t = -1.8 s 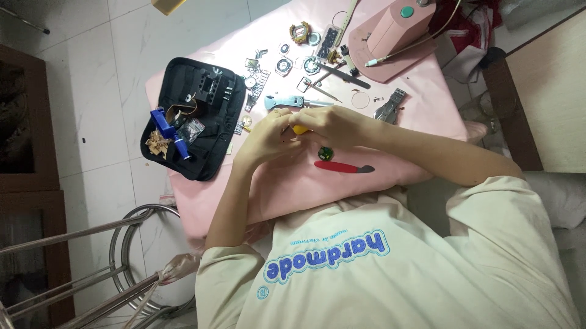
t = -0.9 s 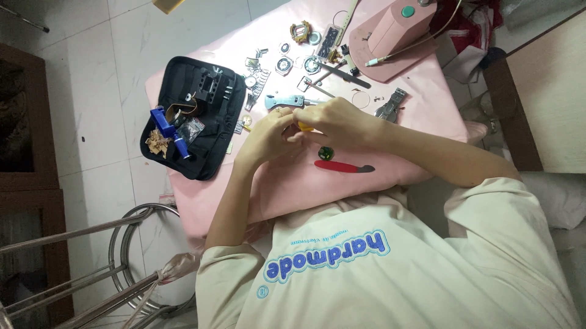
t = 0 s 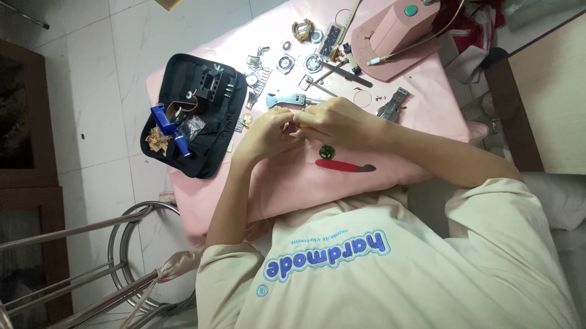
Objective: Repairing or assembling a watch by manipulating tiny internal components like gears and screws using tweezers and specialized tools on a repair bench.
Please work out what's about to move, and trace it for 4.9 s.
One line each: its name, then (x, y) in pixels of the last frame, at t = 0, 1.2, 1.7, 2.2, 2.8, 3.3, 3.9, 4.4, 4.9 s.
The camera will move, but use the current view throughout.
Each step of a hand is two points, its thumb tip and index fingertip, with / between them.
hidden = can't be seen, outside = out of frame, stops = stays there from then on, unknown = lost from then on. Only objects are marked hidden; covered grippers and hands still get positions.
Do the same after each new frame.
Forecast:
yellow-handled pry knife: (303, 126) (305, 127) (305, 124) (310, 106) hidden hidden hidden hidden (310, 117)
left hand: (301, 142)/(292, 132) (299, 144)/(291, 133) (299, 140)/(294, 130) (301, 134)/(305, 125) (289, 133)/(295, 121) (334, 120)/(335, 94) (331, 116)/(330, 100) (307, 111)/(322, 92) (281, 87)/(287, 105)
right hand: (298, 133)/(306, 125) (302, 134)/(307, 123) (301, 131)/(308, 123) (304, 116)/(309, 101) (297, 130)/(298, 124) (287, 131)/(299, 125) (291, 139)/(300, 131) (290, 146)/(298, 136) (303, 125)/(302, 115)

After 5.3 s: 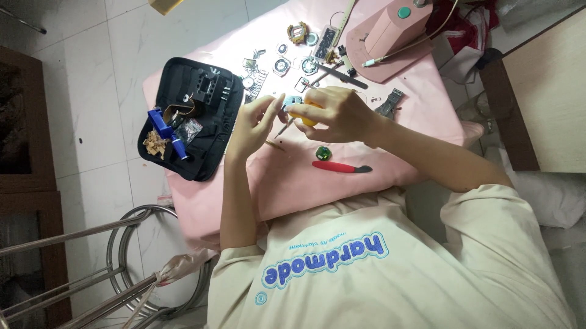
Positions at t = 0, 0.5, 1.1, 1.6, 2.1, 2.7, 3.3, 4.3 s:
yellow-handled pry knife: (309, 116) (298, 111) (298, 114) (303, 108) (302, 109) (309, 109) (310, 112) (308, 107)
left hand: (280, 97)/(288, 115) (281, 99)/(284, 104) (282, 99)/(282, 109) (288, 96)/(285, 103) (283, 97)/(284, 106) (291, 95)/(291, 105) (289, 105)/(284, 125) (282, 97)/(289, 106)
right hand: (299, 122)/(289, 110) (290, 121)/(288, 92) (292, 115)/(284, 92) (296, 110)/(288, 83) (299, 110)/(284, 85) (299, 116)/(287, 90) (298, 120)/(284, 95) (297, 110)/(292, 90)

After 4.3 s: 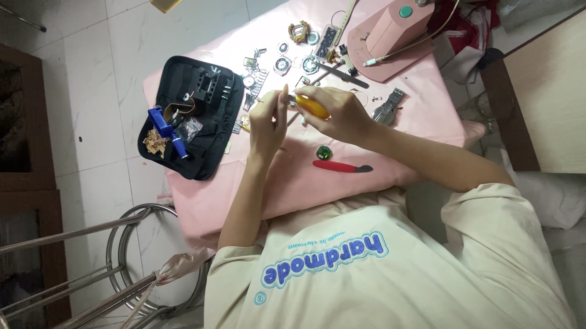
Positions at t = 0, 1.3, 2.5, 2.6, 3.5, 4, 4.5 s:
yellow-handled pry knife: (309, 106) (304, 107) (313, 108) (313, 108) (311, 110) (309, 110) (300, 116)
right hand: (298, 109)/(293, 90) (294, 112)/(294, 92) (297, 106)/(295, 109) (296, 109)/(295, 107) (296, 110)/(287, 99) (294, 107)/(286, 102) (292, 110)/(281, 90)

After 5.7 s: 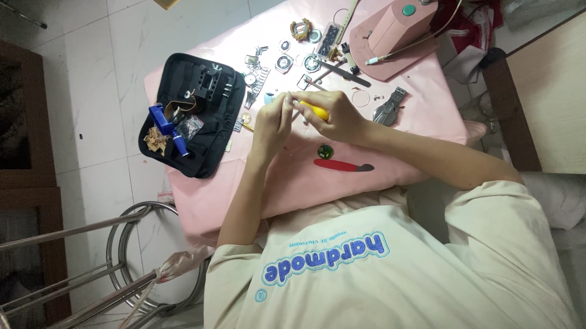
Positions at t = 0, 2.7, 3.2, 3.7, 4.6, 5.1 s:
small metal watch case: hidden (303, 96) (301, 97) (302, 98) (298, 98) (288, 96)

